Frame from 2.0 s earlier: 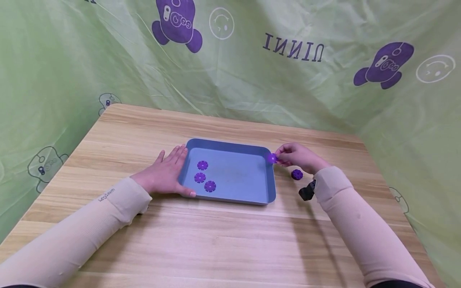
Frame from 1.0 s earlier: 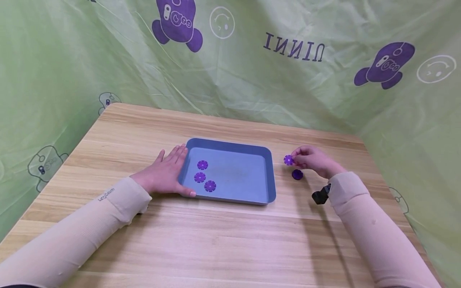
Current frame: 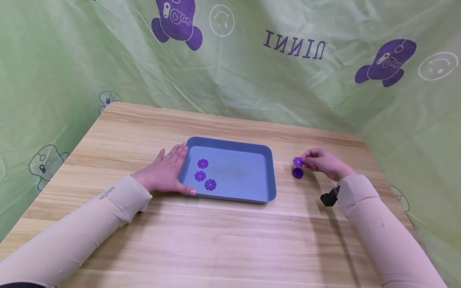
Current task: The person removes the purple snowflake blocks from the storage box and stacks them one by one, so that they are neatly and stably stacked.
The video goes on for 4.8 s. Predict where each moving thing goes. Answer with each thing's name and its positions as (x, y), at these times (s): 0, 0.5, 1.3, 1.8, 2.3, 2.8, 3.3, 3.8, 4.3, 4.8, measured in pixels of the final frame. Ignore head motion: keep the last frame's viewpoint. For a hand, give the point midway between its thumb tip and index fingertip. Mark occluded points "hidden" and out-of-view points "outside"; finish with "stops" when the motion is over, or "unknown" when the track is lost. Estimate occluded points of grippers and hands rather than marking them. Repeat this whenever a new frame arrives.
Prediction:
purple snowflake block: (298, 162) (301, 167) (300, 170) stops
right hand: (303, 161) (306, 165) (305, 170) (304, 170) (303, 170) (304, 171) (304, 171) (306, 166) (283, 152) (237, 148)

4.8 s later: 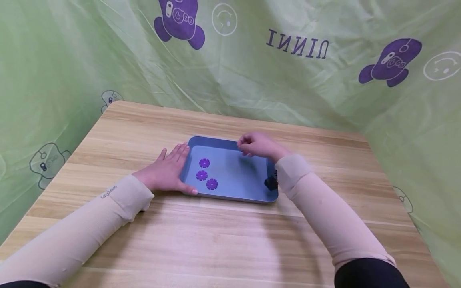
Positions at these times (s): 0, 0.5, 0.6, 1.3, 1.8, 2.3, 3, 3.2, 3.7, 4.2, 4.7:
purple snowflake block: (205, 163) (205, 163) (205, 163) (205, 163) (206, 162) (207, 161) (214, 159) (215, 161) (221, 161) (221, 163) (236, 158)
right hand: (238, 148) (214, 155) (211, 156) (208, 163) (207, 163) (209, 159) (216, 157) (217, 157) (222, 158) (223, 159) (238, 156)

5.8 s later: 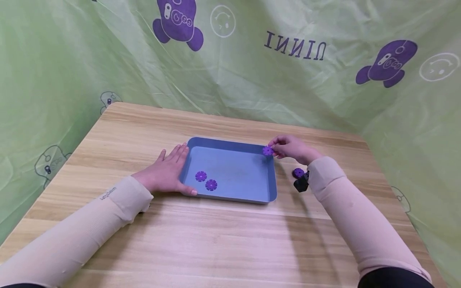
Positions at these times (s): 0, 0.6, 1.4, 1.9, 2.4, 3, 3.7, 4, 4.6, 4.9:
purple snowflake block: (268, 150) (286, 152) (299, 160) (301, 166) (301, 169) (301, 170) stops
right hand: (271, 148) (290, 150) (301, 159) (303, 164) stops

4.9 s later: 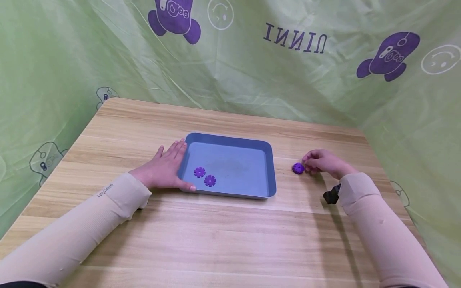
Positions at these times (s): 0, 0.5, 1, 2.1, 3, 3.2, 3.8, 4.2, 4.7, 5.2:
purple snowflake block: (210, 181) (210, 181) (210, 181) (210, 181) (211, 180) (214, 179) (228, 173) (232, 174) (244, 167) (257, 163)
right hand: (305, 163) (282, 150) (243, 152) (209, 177) (210, 179) (215, 175) (228, 170) (233, 170) (246, 164) (261, 160)

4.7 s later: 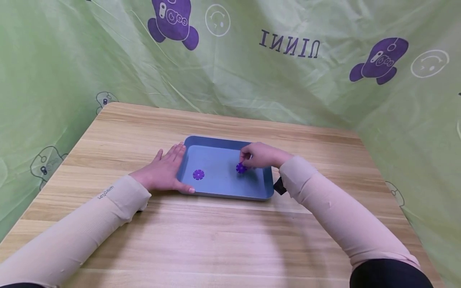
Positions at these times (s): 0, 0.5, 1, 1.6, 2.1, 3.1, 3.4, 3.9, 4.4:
purple snowflake block: (241, 168) (255, 164) (269, 161) (288, 158) (298, 160) (297, 167) stops
right hand: (243, 165) (258, 162) (271, 158) (292, 156) (302, 160) (301, 166) stops

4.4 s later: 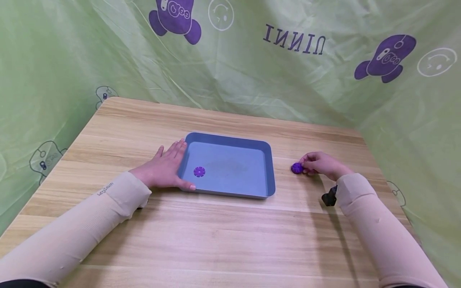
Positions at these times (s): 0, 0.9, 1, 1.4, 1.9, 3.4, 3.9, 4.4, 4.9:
purple snowflake block: (199, 171) (199, 171) (199, 171) (199, 171) (199, 171) (202, 170) (216, 164) (233, 158) (247, 153)
right hand: (302, 165) (293, 151) (284, 148) (244, 148) (207, 164) (203, 166) (218, 159) (236, 155) (252, 151)

